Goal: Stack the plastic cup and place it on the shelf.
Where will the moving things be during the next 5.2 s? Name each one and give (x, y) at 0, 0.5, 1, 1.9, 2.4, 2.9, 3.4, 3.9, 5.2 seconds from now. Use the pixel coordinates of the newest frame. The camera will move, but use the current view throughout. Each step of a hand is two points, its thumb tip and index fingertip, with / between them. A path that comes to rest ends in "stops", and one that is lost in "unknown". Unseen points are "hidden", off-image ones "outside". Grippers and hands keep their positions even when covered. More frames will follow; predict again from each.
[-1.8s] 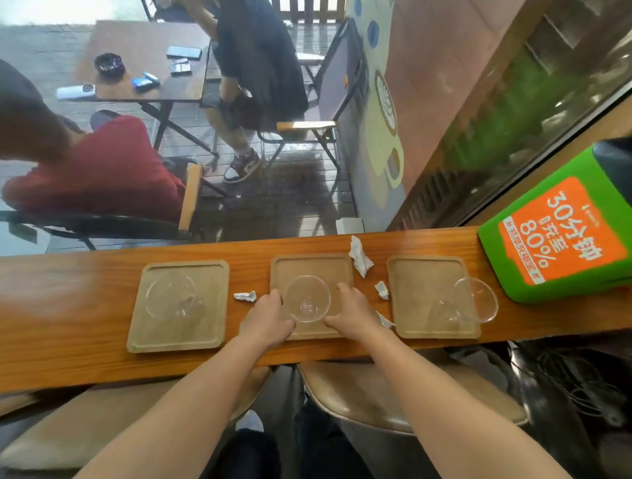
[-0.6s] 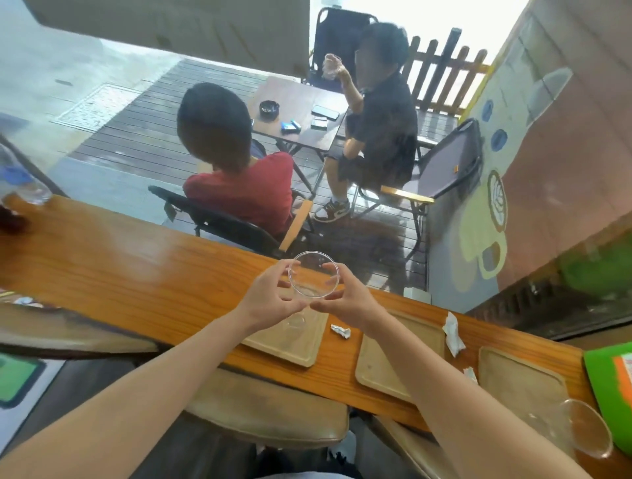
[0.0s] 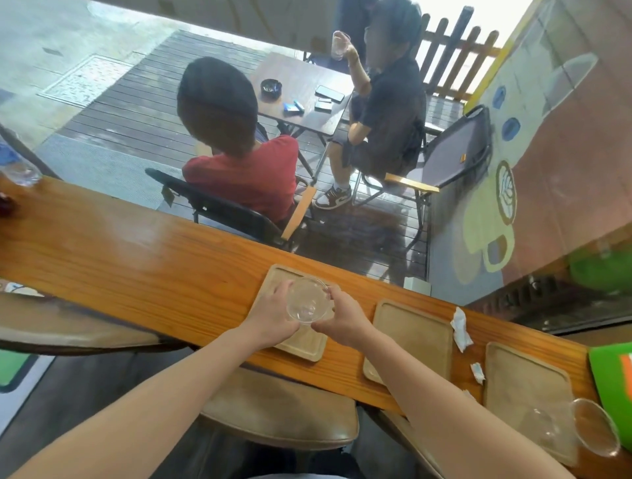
clear plastic cup: (577, 427) (577, 427) (577, 427) (577, 427) (575, 421) (570, 389) (449, 312) (327, 277) (302, 307)
left hand: (304, 319)/(298, 279) (300, 324)/(291, 285) (299, 285)/(307, 272) (545, 426)/(547, 422) (558, 436)/(557, 391) (566, 409)/(558, 370) (445, 331)/(440, 297) (324, 294)/(317, 261) (301, 326)/(296, 290)
right hand: (307, 323)/(315, 288) (306, 326)/(310, 295) (363, 313)/(363, 305) outside (587, 459)/(603, 425) (577, 415)/(587, 388) (456, 338)/(461, 309) (322, 304)/(340, 273) (303, 331)/(313, 299)

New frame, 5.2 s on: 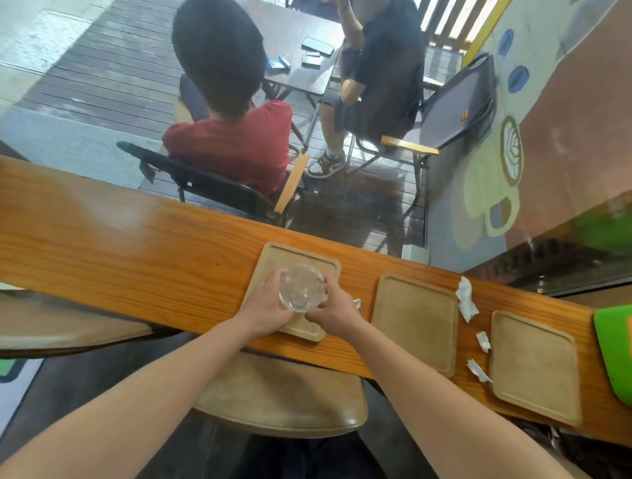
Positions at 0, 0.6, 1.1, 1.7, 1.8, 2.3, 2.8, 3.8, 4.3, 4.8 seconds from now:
clear plastic cup: (301, 292) (308, 290) (375, 292) outside outside outside outside outside outside outside
clear plastic cup: (301, 296) (308, 294) (370, 299) outside outside outside outside outside outside outside
clear plastic cup: (301, 288) (309, 287) (382, 289) outside outside outside outside outside outside outside
left hand: (302, 309)/(294, 271) (310, 313)/(300, 274) (382, 304)/(369, 269) outside outside outside outside outside outside outside
right hand: (304, 314)/(312, 279) (304, 314)/(315, 279) (368, 307)/(389, 278) outside outside outside outside outside outside outside

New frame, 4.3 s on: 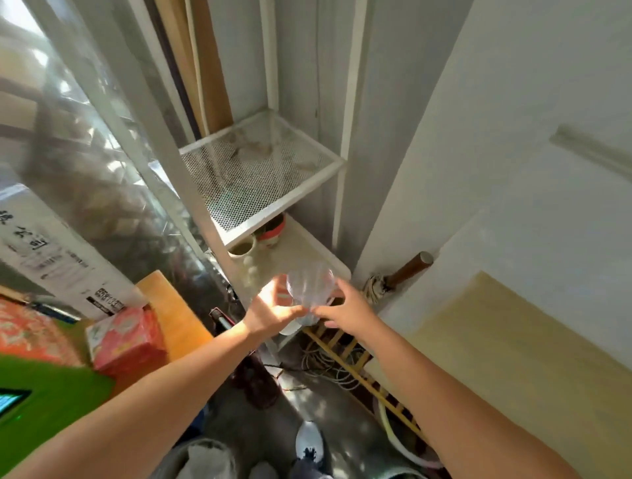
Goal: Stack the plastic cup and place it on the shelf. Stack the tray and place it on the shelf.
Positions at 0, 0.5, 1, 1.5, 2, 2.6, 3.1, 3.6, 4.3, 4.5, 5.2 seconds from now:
clear plastic cup: (310, 291) (298, 275) (292, 283) (267, 301) hidden hidden hidden hidden hidden hidden hidden
clear plastic cup: (309, 297) (298, 278) (292, 285) (268, 306) hidden hidden hidden hidden hidden hidden hidden
clear plastic cup: (310, 286) (298, 272) (292, 280) (266, 297) hidden hidden hidden hidden hidden hidden hidden
left hand: (309, 309)/(291, 279) (301, 290)/(284, 267) (291, 298)/(279, 271) (243, 358)/(236, 353) outside unknown
right hand: (308, 310)/(327, 274) (297, 293)/(307, 268) (300, 302)/(310, 276) (260, 346)/(266, 344) outside outside outside outside outside outside outside

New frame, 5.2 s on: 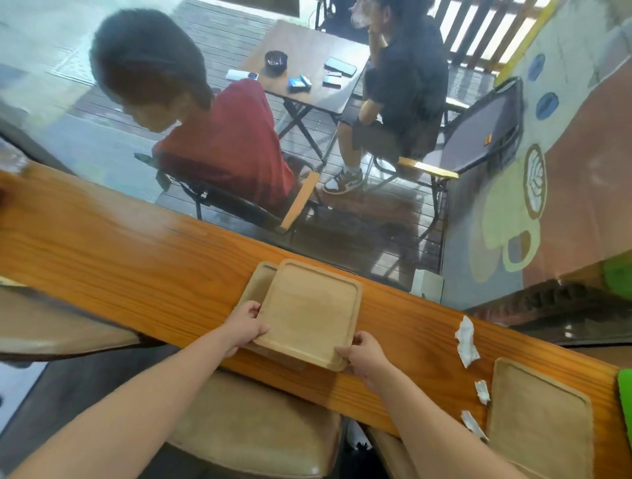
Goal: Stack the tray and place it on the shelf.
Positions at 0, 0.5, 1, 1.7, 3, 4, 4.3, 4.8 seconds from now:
square wooden tray: (309, 314) (285, 308) (284, 310) (272, 301) stops
square wooden tray: (541, 423) (541, 423) (541, 423) (541, 423) (534, 425) (433, 360) (337, 323) (299, 311)
left hand: (268, 328)/(261, 308) (241, 319)/(233, 301) (239, 317)/(235, 310) (323, 331)/(320, 331) (523, 422)/(488, 399) (401, 356)/(395, 336) (301, 318)/(299, 296) (262, 309)/(260, 290)
right hand: (337, 348)/(342, 341) (307, 341)/(315, 334) (305, 344)/(309, 345) (379, 365)/(380, 368) (584, 459)/(592, 456) (467, 383)/(475, 384) (365, 349)/(372, 349) (333, 340)/(335, 336)

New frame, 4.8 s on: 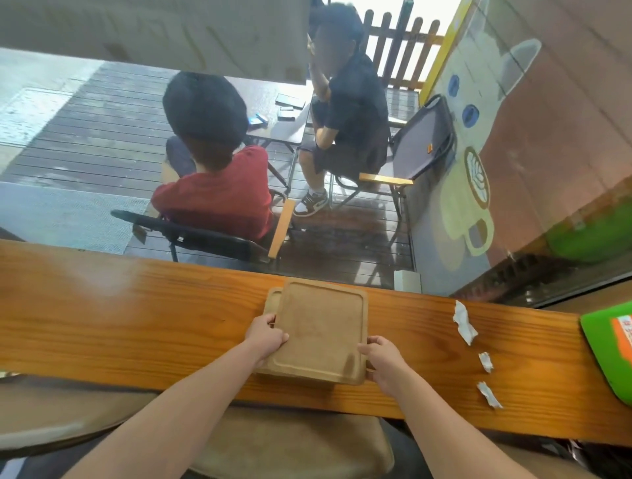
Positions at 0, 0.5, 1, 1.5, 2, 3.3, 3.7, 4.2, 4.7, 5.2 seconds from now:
square wooden tray: (272, 306) (272, 306) (272, 306) (303, 336) (296, 338) outside outside outside outside outside
square wooden tray: (271, 313) (271, 313) (271, 313) (303, 340) (295, 342) outside outside outside outside outside
square wooden tray: (319, 330) (298, 333) (299, 331) (302, 330) (296, 333) outside outside outside outside outside
left hand: (287, 336)/(279, 318) (261, 335)/(265, 331) (261, 340)/(262, 327) (274, 323)/(265, 332) (270, 321)/(256, 328) outside outside outside outside outside
right hand: (360, 348)/(359, 344) (329, 346)/(337, 343) (324, 344)/(338, 345) (325, 344)/(338, 353) (321, 351)/(335, 359) outside unknown

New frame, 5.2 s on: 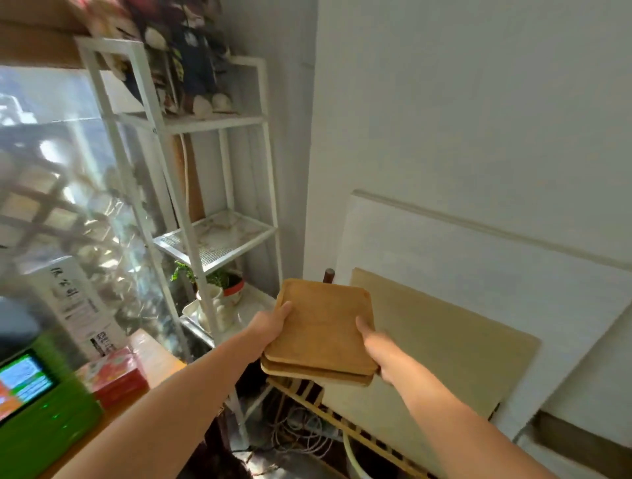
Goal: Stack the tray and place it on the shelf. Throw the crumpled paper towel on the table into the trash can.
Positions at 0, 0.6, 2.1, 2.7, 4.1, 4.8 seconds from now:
square wooden tray: (321, 331) (267, 247) (224, 231) (222, 225) hidden hidden
square wooden tray: (319, 337) (267, 251) (225, 233) (223, 225) hidden hidden
square wooden tray: (322, 325) (267, 243) (222, 229) (220, 222) hidden hidden
left hand: (292, 297)/(279, 318) (236, 232)/(229, 252) (194, 233)/(200, 241) (227, 239)/(214, 243) outside outside
right hand: (357, 314)/(360, 334) (286, 228)/(299, 245) (233, 214)/(241, 227) (236, 219)/(244, 223) outside outside

